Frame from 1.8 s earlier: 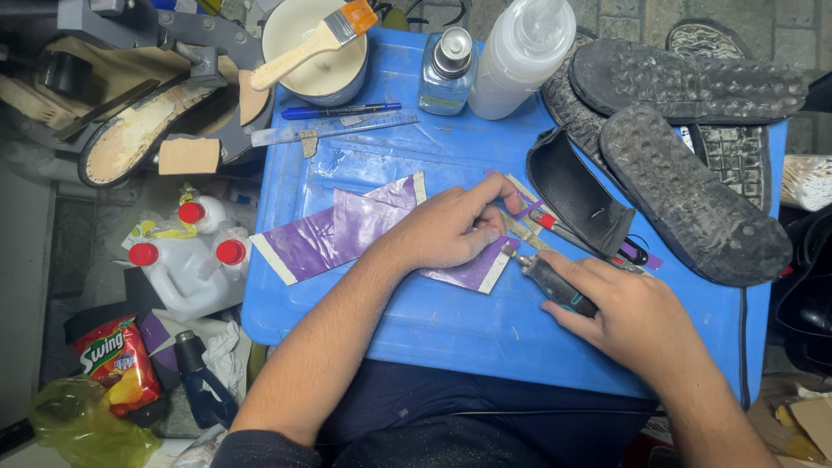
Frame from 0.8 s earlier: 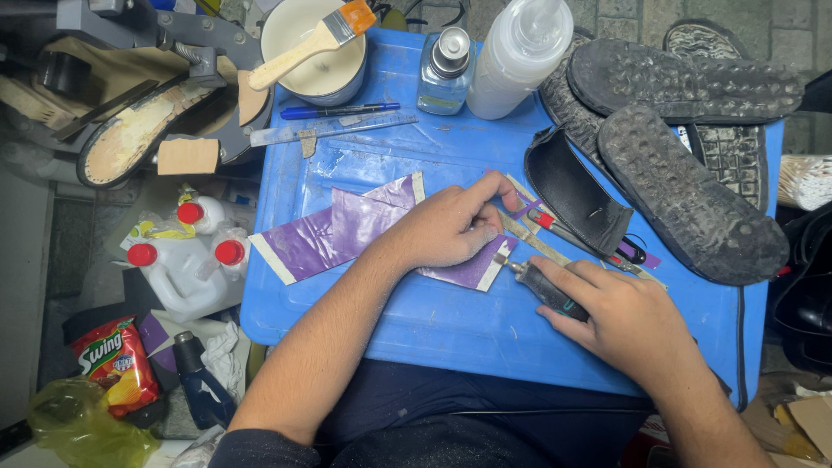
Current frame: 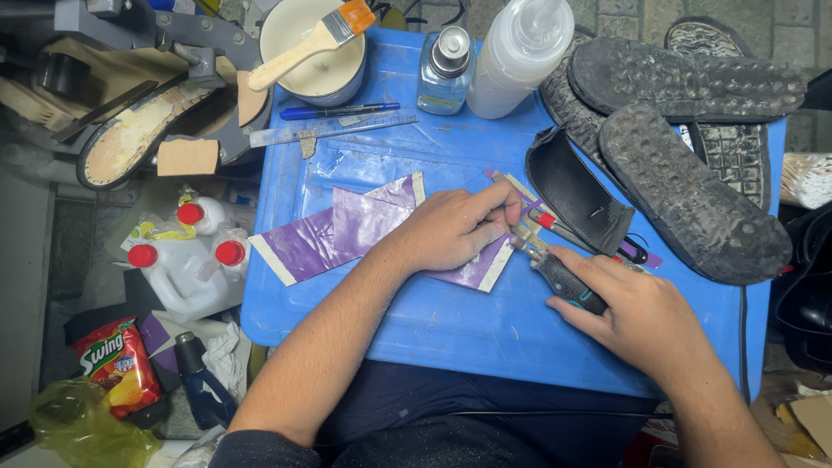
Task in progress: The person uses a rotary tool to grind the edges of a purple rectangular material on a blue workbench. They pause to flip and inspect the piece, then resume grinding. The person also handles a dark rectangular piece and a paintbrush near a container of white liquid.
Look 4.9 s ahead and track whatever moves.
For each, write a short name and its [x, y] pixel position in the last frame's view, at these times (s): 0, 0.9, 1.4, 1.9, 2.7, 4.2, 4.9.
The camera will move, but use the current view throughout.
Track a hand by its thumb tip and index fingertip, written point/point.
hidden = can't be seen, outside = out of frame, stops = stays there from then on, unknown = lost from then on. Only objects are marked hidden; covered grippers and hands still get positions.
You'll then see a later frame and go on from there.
left hand: [505, 231]/[510, 216] [505, 233]/[498, 214] [506, 232]/[500, 213] [506, 231]/[498, 211] [507, 230]/[494, 210] [504, 245]/[511, 232] [505, 246]/[513, 233]

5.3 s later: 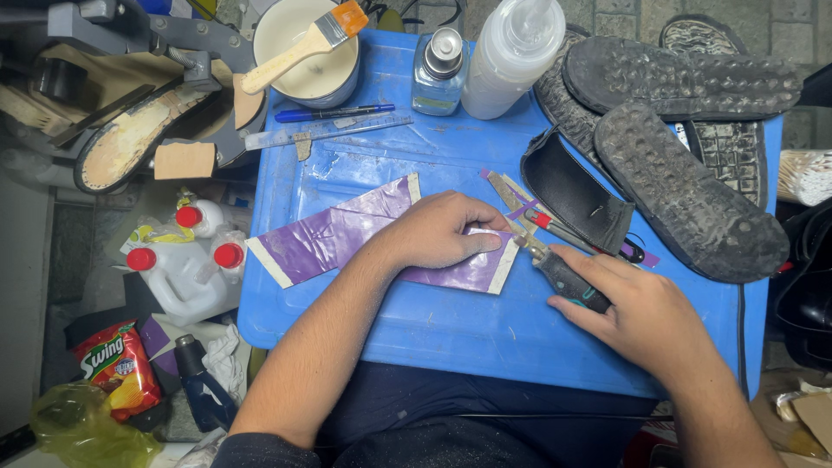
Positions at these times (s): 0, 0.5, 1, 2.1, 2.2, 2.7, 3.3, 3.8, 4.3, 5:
teal rotary tool: [576, 283] [574, 283] [583, 281] [575, 286] [576, 286] [579, 285] [570, 286] [564, 294] [572, 291] [565, 298]
right hand: [555, 305]/[557, 246] [552, 306]/[552, 246] [559, 304]/[562, 243] [549, 311]/[548, 250] [551, 308]/[550, 249] [556, 310]/[556, 252] [546, 308]/[544, 245] [542, 317]/[535, 258] [549, 314]/[547, 253] [544, 320]/[536, 264]

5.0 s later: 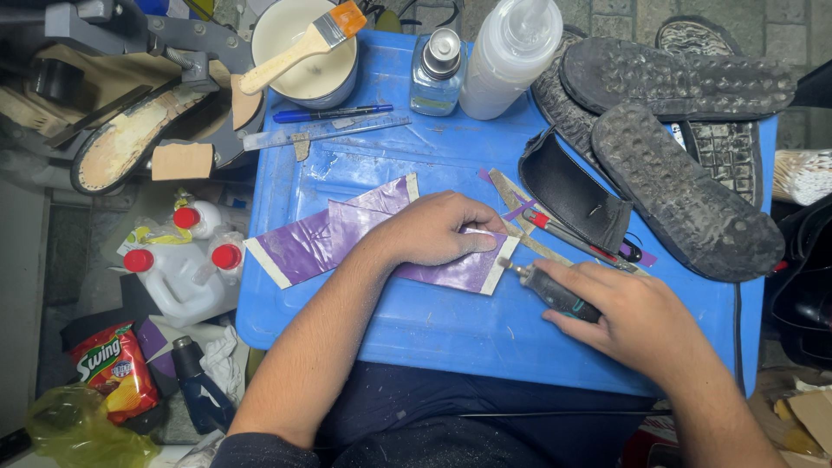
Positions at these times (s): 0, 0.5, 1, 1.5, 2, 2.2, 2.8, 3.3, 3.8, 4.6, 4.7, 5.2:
teal rotary tool: [564, 296] [560, 301] [549, 322] [548, 323] [551, 326] [563, 330] [559, 312] [557, 337] [562, 345] [580, 398] [582, 405] [610, 358]
left hand: [495, 248]/[505, 235] [494, 247]/[506, 234] [493, 243]/[505, 230] [493, 241]/[506, 231] [496, 241]/[508, 229] [497, 242]/[507, 229] [494, 248]/[511, 231] [498, 250]/[514, 233] [464, 330]/[465, 308] [499, 457]/[524, 395] outside/[533, 399] [441, 299]/[418, 240]
right hand: [543, 319]/[535, 263] [541, 322]/[536, 265] [531, 344]/[517, 285] [531, 347]/[515, 286] [535, 350]/[512, 286] [545, 358]/[520, 292] [538, 339]/[526, 275] [545, 364]/[518, 304] [571, 314]/[548, 255] [656, 382]/[607, 324] [654, 396]/[629, 325] [632, 322]/[657, 328]

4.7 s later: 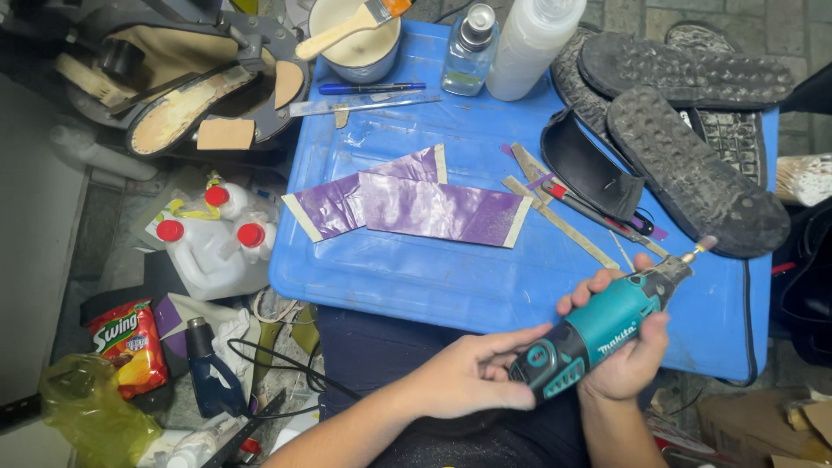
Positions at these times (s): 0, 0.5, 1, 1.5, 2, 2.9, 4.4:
teal rotary tool: [598, 330] [622, 314] [609, 305] [523, 308] stops
purple strip with white ends: [441, 211] [441, 210] [365, 215] [387, 233] [430, 127] [389, 166] [384, 219]
purple strip with white ends: [350, 199] [350, 199] [390, 175] [420, 190] [465, 102] hidden hidden
left hand: [531, 392]/[551, 329] [467, 238]/[451, 177] [388, 207]/[352, 173] [389, 182]/[372, 185] [326, 262]/[334, 231] [303, 207]/[344, 172] [293, 190]/[346, 157]
right hand: [666, 317]/[641, 261] [643, 276]/[666, 287] [626, 269]/[684, 301] [451, 213]/[448, 173] [487, 159]/[499, 139] [420, 236]/[412, 136] [416, 278]/[387, 202]

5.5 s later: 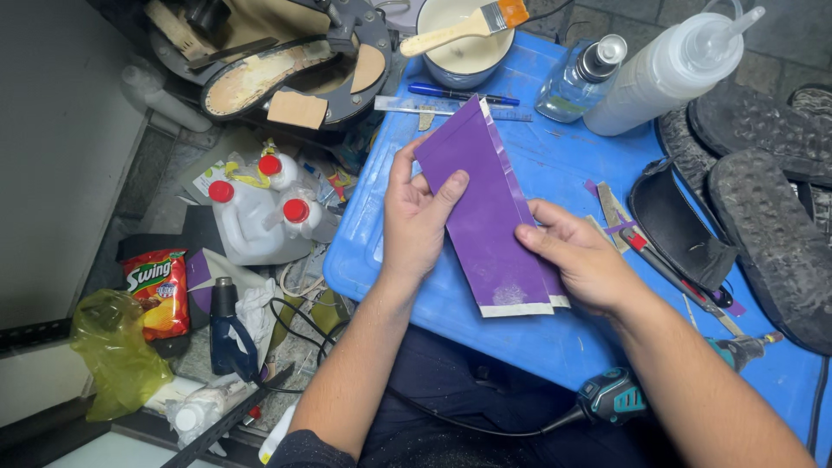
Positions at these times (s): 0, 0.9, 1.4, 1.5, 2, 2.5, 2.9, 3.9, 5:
teal rotary tool: [666, 377] [666, 377] [666, 377] [666, 377] [666, 377] [666, 377] [666, 377] [659, 387] [325, 350]
purple strip with white ends: [484, 208] [491, 267] [495, 200] [517, 172] [470, 211] [494, 206] [498, 210] [496, 220] [496, 220]
purple strip with white ends: [517, 208] [489, 302] [471, 242] [472, 241] [473, 239] [488, 258] [492, 254] [502, 266] [502, 266]
left hand: [463, 174]/[441, 132] [456, 278]/[486, 211] [408, 169]/[395, 140] [339, 167]/[377, 136] [346, 181]/[365, 138] [412, 170]/[405, 146] [415, 189]/[373, 165] outside [362, 426]/[306, 352]
right hand: [524, 234]/[501, 223] [536, 284]/[521, 278] [540, 241]/[530, 219] [558, 227]/[557, 199] [519, 245]/[507, 215] [531, 235]/[532, 210] [534, 239]/[577, 196] [685, 415]/[678, 363] [405, 348]/[344, 313]

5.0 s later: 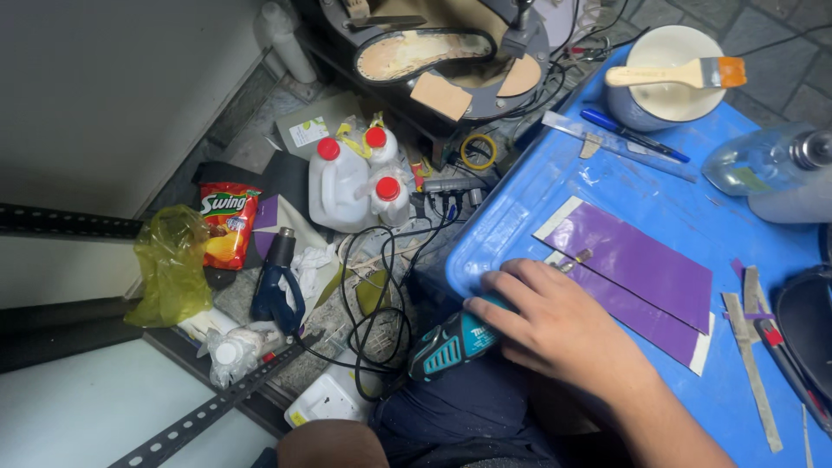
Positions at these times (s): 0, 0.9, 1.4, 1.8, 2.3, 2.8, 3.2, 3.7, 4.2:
teal rotary tool: [474, 330] [369, 246] [374, 271] [372, 261] [402, 283] stops
purple strip with white ends: [627, 309] [627, 309] [627, 309] [627, 309] [627, 309] [627, 309] [627, 309] [627, 309] [615, 324]
left hand: [490, 415]/[467, 326] [368, 284]/[355, 243] [373, 290]/[364, 259] [359, 236]/[356, 253] [410, 288]/[392, 237] [574, 296]/[576, 241] outside/[684, 371] [521, 225]/[515, 189] [622, 316]/[664, 247]
right hand: [511, 353]/[471, 301] [643, 263]/[637, 271] [589, 384]/[583, 350] outside [511, 417]/[501, 322] [625, 385]/[524, 311] [622, 289]/[540, 234] [638, 393]/[634, 357] [650, 373]/[711, 327]

